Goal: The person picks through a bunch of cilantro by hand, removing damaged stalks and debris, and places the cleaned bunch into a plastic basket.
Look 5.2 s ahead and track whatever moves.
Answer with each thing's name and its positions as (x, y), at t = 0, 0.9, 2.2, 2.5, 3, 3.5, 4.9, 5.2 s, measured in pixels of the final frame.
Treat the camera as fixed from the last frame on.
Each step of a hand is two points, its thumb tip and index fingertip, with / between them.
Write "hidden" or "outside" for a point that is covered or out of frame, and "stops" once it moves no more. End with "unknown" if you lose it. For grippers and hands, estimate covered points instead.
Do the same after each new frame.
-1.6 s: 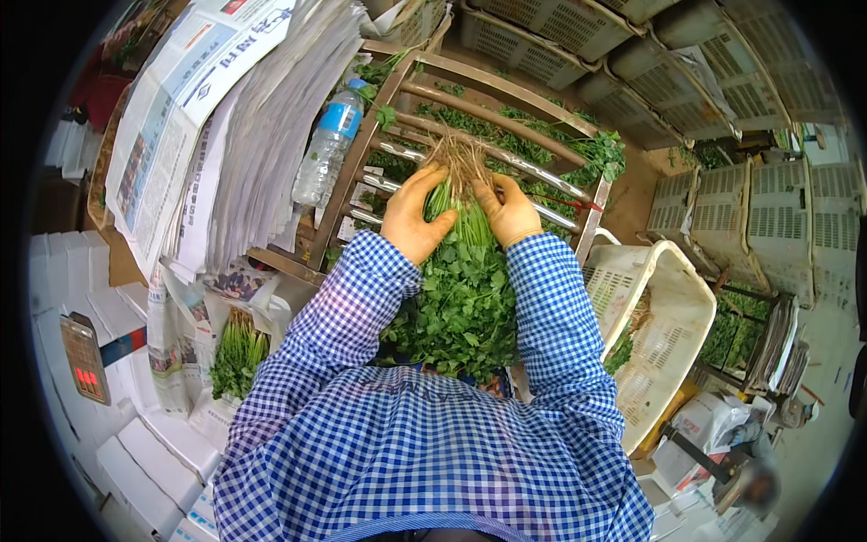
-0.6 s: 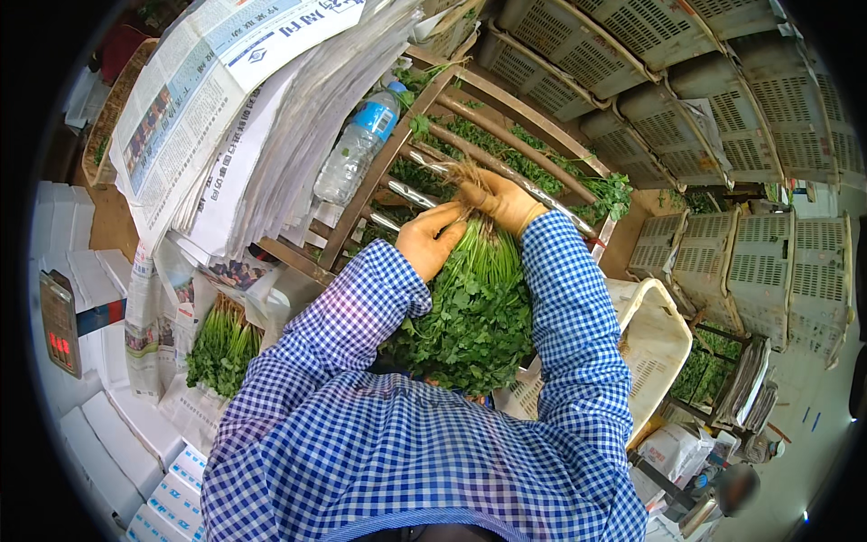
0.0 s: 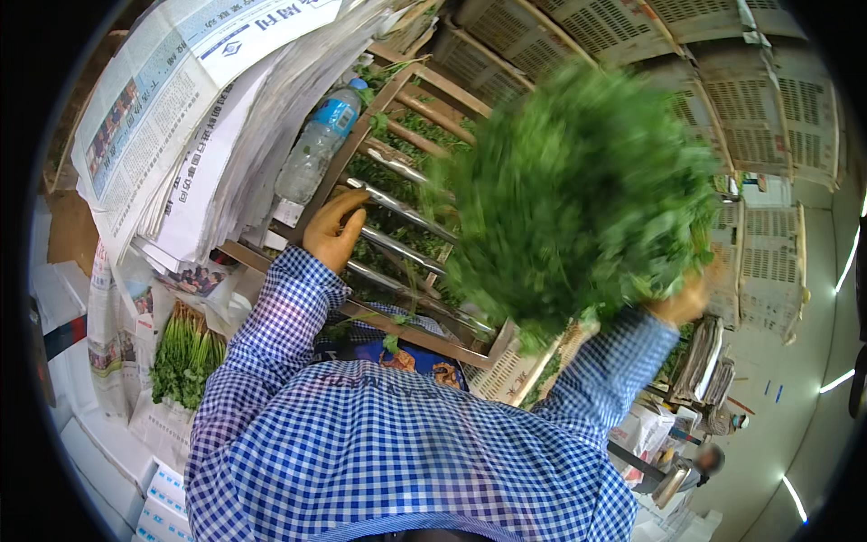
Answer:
bunch of cilantro with roots: (580, 196) (551, 188) (460, 273) (462, 273) (474, 279) (467, 278) stops
left hand: (363, 216)/(366, 198) (356, 212)/(356, 189) (458, 283)/(459, 211) unknown
right hand: (625, 246)/(633, 242) (631, 168)/(638, 174) (491, 185)/(495, 181) (483, 189)/(494, 177) (524, 187)/(512, 180) (514, 184)/(508, 167) (520, 210)/(522, 213) (572, 205)/(575, 202)

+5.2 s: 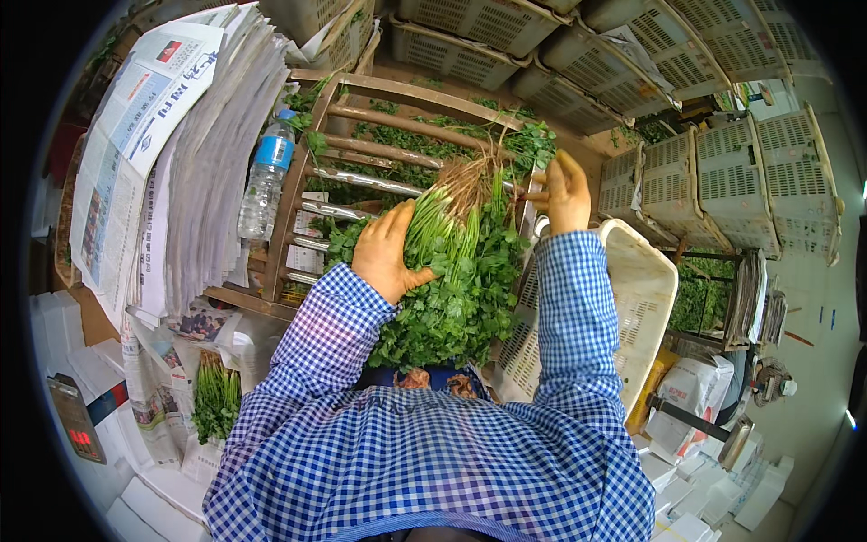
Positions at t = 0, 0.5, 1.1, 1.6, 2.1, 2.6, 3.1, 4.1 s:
bunch of cilantro with roots: (450, 266) (450, 266) (469, 262) (447, 259) (440, 256) (431, 251) (453, 261) (433, 266)
left hand: (426, 273)/(407, 201) (420, 267)/(404, 197) (453, 250)/(457, 205) (478, 272)/(493, 245) (500, 284)/(522, 247) (493, 280)/(507, 246) (448, 242)/(430, 189) (408, 232)/(400, 196)
right hand: (549, 161)/(557, 158) (535, 236)/(540, 218) (518, 250)/(529, 233) (535, 258)/(525, 244) (532, 269)/(517, 260) (591, 239)/(604, 232) (483, 281)/(510, 251) (473, 243)/(482, 243)

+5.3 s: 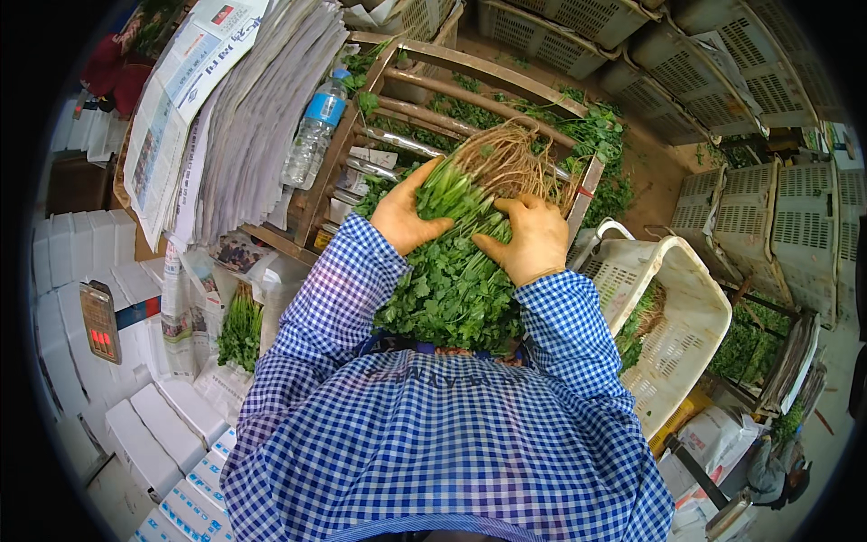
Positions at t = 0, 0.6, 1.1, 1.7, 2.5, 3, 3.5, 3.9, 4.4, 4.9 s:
left hand: (452, 220)/(446, 161) (446, 212)/(436, 160) (446, 212)/(433, 159) (448, 210)/(439, 159) (451, 209)/(445, 161) (427, 177)/(409, 164) (427, 190)/(417, 162) (430, 196)/(418, 158) (428, 199)/(423, 145) (425, 199)/(419, 144)
right hand: (484, 237)/(504, 205) (476, 225)/(493, 216) (599, 201)/(592, 206) (490, 212)/(506, 207) (502, 211)/(509, 197) (471, 244)/(484, 230) (467, 179)/(474, 180) (621, 177)/(617, 169) (544, 259)/(551, 233) (457, 198)/(473, 192)

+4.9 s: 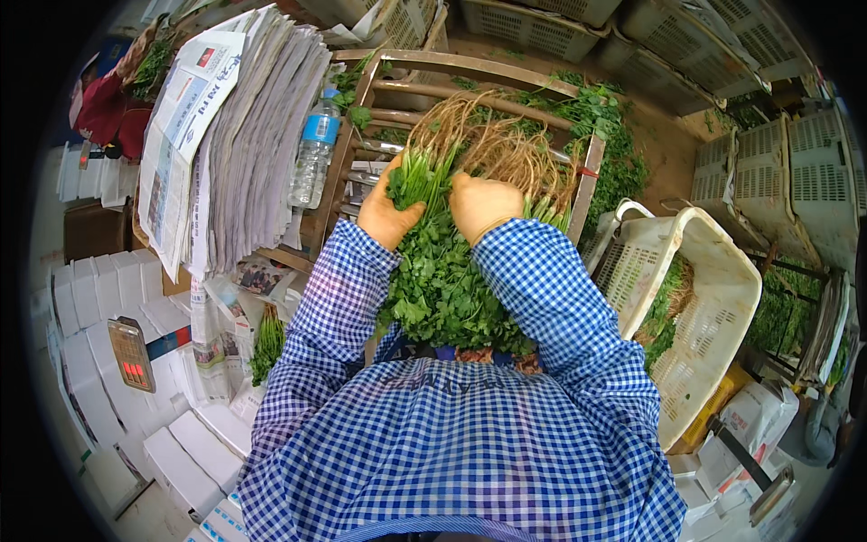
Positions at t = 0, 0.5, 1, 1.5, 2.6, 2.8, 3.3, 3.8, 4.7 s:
bunch of cilantro with roots: (454, 233) (461, 231) (462, 231) (474, 227) (483, 228) (485, 231) (468, 231) stops
left hand: (423, 204)/(409, 152) (421, 207)/(402, 158) (422, 209)/(402, 161) (426, 208)/(405, 160) (427, 230)/(407, 225) (445, 233)/(428, 221) (417, 219)/(422, 193) (430, 228)/(430, 203) (415, 214)/(420, 197)
right hand: (453, 199)/(469, 190) (505, 161)/(514, 154) (496, 127)/(487, 131) (586, 106)/(580, 104) (429, 296)/(451, 255) (423, 292)/(443, 256) (487, 250)/(496, 225) (438, 202)/(449, 203) (611, 239)/(598, 242)

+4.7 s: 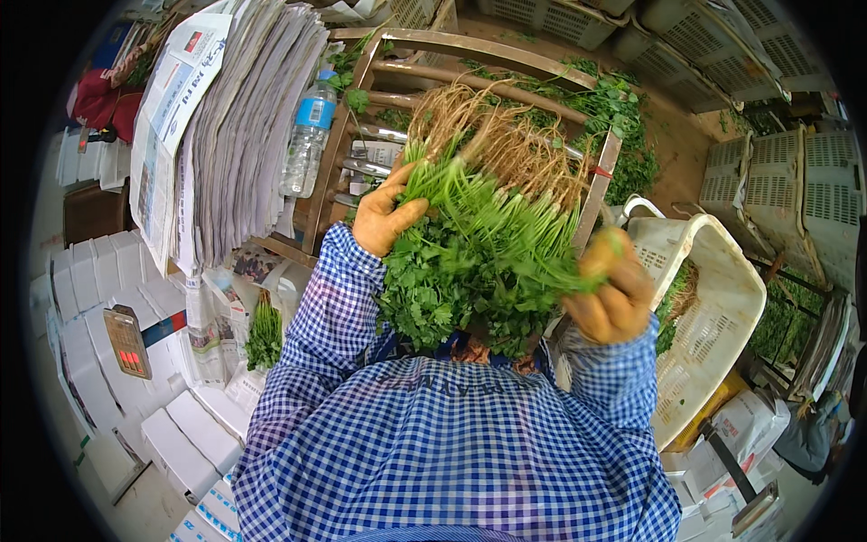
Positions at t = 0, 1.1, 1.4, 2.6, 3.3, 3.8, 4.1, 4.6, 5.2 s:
bunch of cilantro with roots: (471, 224) (483, 226) (479, 221) (468, 219) (465, 222) (470, 215) (473, 216) (467, 208) (458, 213)
left hand: (422, 205)/(427, 185) (433, 216)/(428, 197) (455, 227)/(434, 193) (450, 242)/(456, 213) (451, 241)/(455, 212) (482, 278)/(501, 233) (474, 264)/(485, 225) (463, 256)/(468, 219) (465, 258)/(471, 222)
right hand: (636, 256)/(624, 260) (658, 135)/(660, 124) (531, 219)/(543, 190) (480, 217)/(499, 190) (500, 187)/(508, 180) (516, 238)/(532, 201) (541, 231)/(560, 208) (525, 240)/(551, 207) (575, 171)/(569, 171)

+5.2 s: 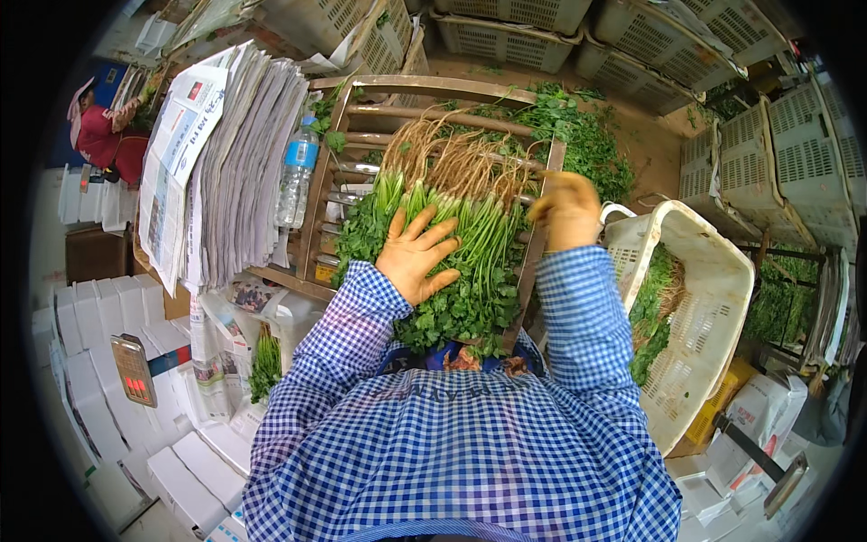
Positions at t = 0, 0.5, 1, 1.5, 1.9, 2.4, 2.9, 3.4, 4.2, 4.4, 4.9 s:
bunch of cilantro with roots: (440, 233) (436, 233) (439, 224) (439, 236) (470, 233) (241, 373) (295, 364) (297, 364) stops
left hand: (450, 274)/(453, 241) (385, 202)/(358, 176) (435, 224)/(401, 195) (434, 230)/(406, 203) (457, 218)/(431, 198) (238, 389)/(216, 366) (296, 367)/(279, 347) (323, 375)/(295, 344) (322, 400)/(289, 369) (313, 403)/(286, 371) (304, 350)/(276, 335)
right hand: (540, 182)/(536, 183) (494, 242)/(520, 220) (434, 230)/(456, 201) (447, 228)/(466, 211) (477, 199)/(501, 186) (260, 389)/(255, 362) (285, 362)/(306, 361) (296, 354)/(302, 355) (287, 328)/(292, 315) (283, 325)/(289, 323) (277, 334)/(283, 324)

